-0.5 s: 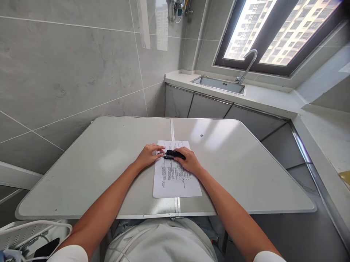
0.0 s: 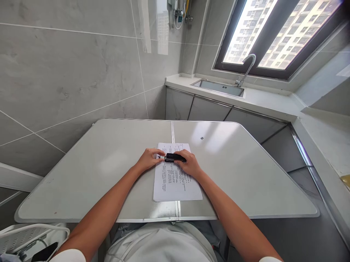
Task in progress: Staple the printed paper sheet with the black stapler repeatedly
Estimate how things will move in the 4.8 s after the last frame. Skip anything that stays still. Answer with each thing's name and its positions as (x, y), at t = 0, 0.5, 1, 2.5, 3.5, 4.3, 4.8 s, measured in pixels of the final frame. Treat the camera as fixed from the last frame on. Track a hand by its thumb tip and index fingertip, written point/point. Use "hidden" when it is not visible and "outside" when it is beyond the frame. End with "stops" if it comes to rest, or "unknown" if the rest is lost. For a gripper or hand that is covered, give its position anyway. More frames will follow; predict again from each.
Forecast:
black stapler with orange button: (176, 158) (177, 156) (179, 158) (199, 147) (201, 149) (207, 155) (198, 157)
printed white paper sheet: (177, 172) (177, 172) (177, 172) (175, 169) (178, 177) (163, 168) (177, 175)
left hand: (164, 159)/(165, 156) (165, 158)/(166, 157) (162, 158)/(163, 161) (187, 178)/(185, 161) (201, 224)/(198, 186) (180, 185)/(186, 172) (190, 206)/(198, 191)
right hand: (176, 160)/(174, 155) (176, 160)/(175, 154) (178, 161)/(177, 154) (198, 148)/(199, 143) (201, 150)/(201, 144) (206, 156)/(204, 150) (196, 160)/(195, 155)

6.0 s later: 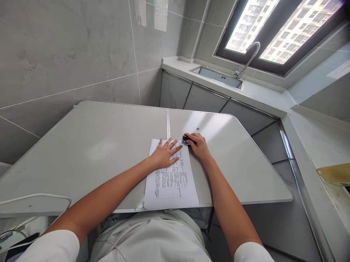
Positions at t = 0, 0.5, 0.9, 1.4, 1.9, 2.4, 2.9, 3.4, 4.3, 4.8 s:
black stapler with orange button: (189, 140) (187, 139) (186, 138) (186, 139) (185, 140) (192, 138) (166, 156) (193, 157) (206, 158) (206, 158)
printed white paper sheet: (171, 174) (171, 174) (171, 174) (171, 174) (171, 174) (171, 174) (162, 172) (192, 167) (203, 166) (203, 166)
right hand: (188, 139)/(184, 135) (186, 139)/(181, 135) (185, 139)/(181, 136) (185, 140)/(181, 136) (185, 141)/(180, 139) (198, 141)/(192, 132) (171, 162)/(165, 147) (200, 159)/(193, 148) (221, 146)/(219, 145) (221, 147)/(220, 146)

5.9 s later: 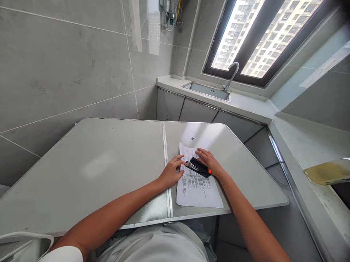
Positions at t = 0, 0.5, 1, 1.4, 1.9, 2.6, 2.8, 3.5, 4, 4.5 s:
black stapler with orange button: (199, 167) (182, 170) (153, 170) (137, 169) stops
printed white paper sheet: (197, 177) (179, 180) (146, 181) (130, 182) stops
small piece of staples: (192, 138) (192, 138) (192, 138) (192, 138) (192, 138) (156, 135) (135, 135) (132, 138) stops
left hand: (183, 171)/(189, 167) (163, 168)/(170, 162) (131, 170)/(137, 164) (114, 173)/(119, 167) (114, 175)/(118, 169) (112, 175)/(117, 169) (112, 175)/(118, 169) (112, 175)/(116, 168) (112, 173)/(112, 167) (117, 146)/(120, 146)
right hand: (199, 158)/(195, 152) (184, 161)/(181, 154) (154, 164)/(151, 155) (138, 161)/(134, 154) (194, 140)/(192, 136) (158, 136)/(156, 133) (137, 136)/(135, 132) (178, 142)/(177, 143) (206, 151)/(206, 153) (207, 151)/(206, 153)

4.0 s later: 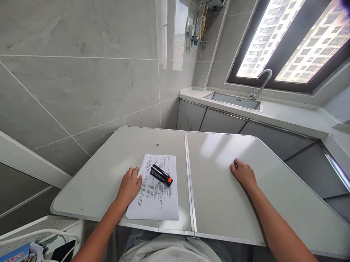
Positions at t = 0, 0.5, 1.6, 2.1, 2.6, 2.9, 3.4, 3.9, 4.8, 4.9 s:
black stapler with orange button: (161, 175) (161, 175) (160, 174) (162, 175) (186, 173) (189, 172) (193, 172) (193, 171) (192, 167) (192, 167)
printed white paper sheet: (156, 186) (156, 186) (155, 184) (158, 183) (181, 181) (185, 180) (189, 180) stops
left hand: (140, 174)/(140, 169) (145, 150)/(147, 151) (148, 152)/(149, 153) (149, 153)/(150, 151) (161, 161)/(162, 159) (169, 165)/(172, 163) (185, 174)/(184, 162) (183, 171)/(186, 164) (183, 172)/(183, 167) (183, 171)/(183, 167)
right hand: (233, 165)/(233, 166) (234, 165)/(233, 167) (170, 161)/(173, 158) (174, 163)/(172, 164) (195, 163)/(194, 165) (197, 162)/(198, 162) (201, 162)/(203, 156) (196, 172)/(196, 168) (205, 161)/(203, 169) (205, 163)/(208, 172)

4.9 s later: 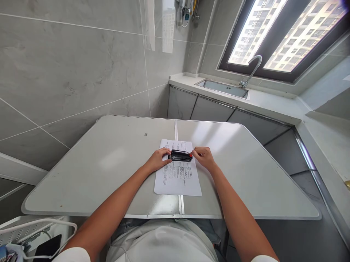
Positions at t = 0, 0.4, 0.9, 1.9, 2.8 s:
left hand: (172, 161)/(172, 156) (172, 161)/(172, 156) (172, 160)/(171, 156) (166, 152)/(170, 148) (162, 147)/(163, 148)
right hand: (193, 151)/(196, 160) (195, 152)/(203, 156) (193, 150)/(199, 158) (183, 156)/(175, 154) (183, 160)/(182, 154)

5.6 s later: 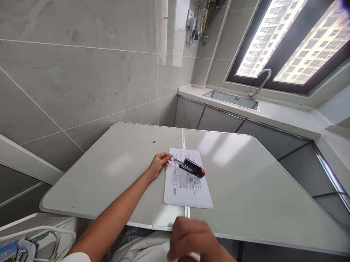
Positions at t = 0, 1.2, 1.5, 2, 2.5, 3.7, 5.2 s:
thin silver staple strip: (170, 157) (170, 158) (173, 166) (176, 166) (211, 148) (209, 156) hidden
left hand: (171, 155)/(172, 158) (173, 158)/(173, 161) (176, 167)/(176, 170) (176, 168)/(177, 170) (172, 160)/(174, 166) (156, 145)/(159, 144) (180, 164)/(178, 161)
right hand: (182, 251)/(175, 248) (215, 157)/(213, 157) (180, 173)/(175, 172) (182, 171)/(177, 173) (210, 147)/(211, 147) (209, 156)/(208, 158) (190, 169)/(187, 161)

